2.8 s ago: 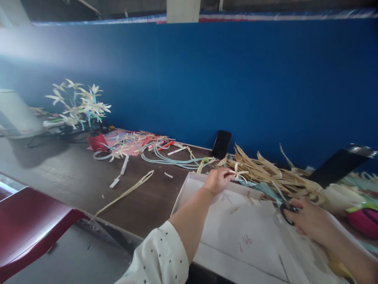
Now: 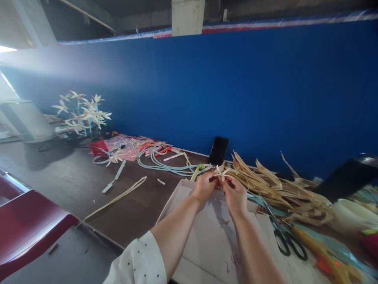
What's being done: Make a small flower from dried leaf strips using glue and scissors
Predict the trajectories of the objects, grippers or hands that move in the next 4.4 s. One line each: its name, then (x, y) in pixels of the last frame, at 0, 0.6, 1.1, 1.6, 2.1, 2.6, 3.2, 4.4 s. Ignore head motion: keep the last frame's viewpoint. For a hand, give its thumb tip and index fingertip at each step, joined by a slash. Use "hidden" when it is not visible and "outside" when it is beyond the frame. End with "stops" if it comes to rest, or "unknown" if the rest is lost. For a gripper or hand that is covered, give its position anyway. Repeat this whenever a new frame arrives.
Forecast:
small dried-leaf flower: (221, 174) (223, 174) (223, 173) (224, 175) (224, 173) (224, 173) (224, 173) (214, 166)
left hand: (218, 181)/(222, 179) (219, 182)/(223, 180) (218, 181)/(223, 180) (217, 179)/(220, 177) (216, 179)/(220, 178) (217, 180)/(220, 179) (218, 181)/(222, 180) (215, 174)/(216, 175)

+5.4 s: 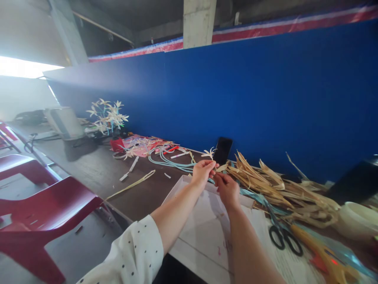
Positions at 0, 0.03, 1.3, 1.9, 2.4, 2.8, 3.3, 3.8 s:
small dried-leaf flower: (209, 154) (209, 154) (162, 155) (161, 154) hidden hidden hidden hidden
left hand: (215, 161)/(215, 163) (215, 161)/(214, 162) (175, 165)/(175, 166) (173, 161)/(173, 162) (187, 155)/(188, 156) (182, 158)/(183, 158) (174, 180)/(176, 165) (165, 165)/(167, 165)
right hand: (217, 174)/(215, 171) (219, 174)/(216, 172) (221, 174)/(220, 173) (227, 173)/(227, 171) (238, 173)/(236, 172) (234, 172)/(232, 171) (231, 173)/(229, 171) (229, 173)/(228, 171)

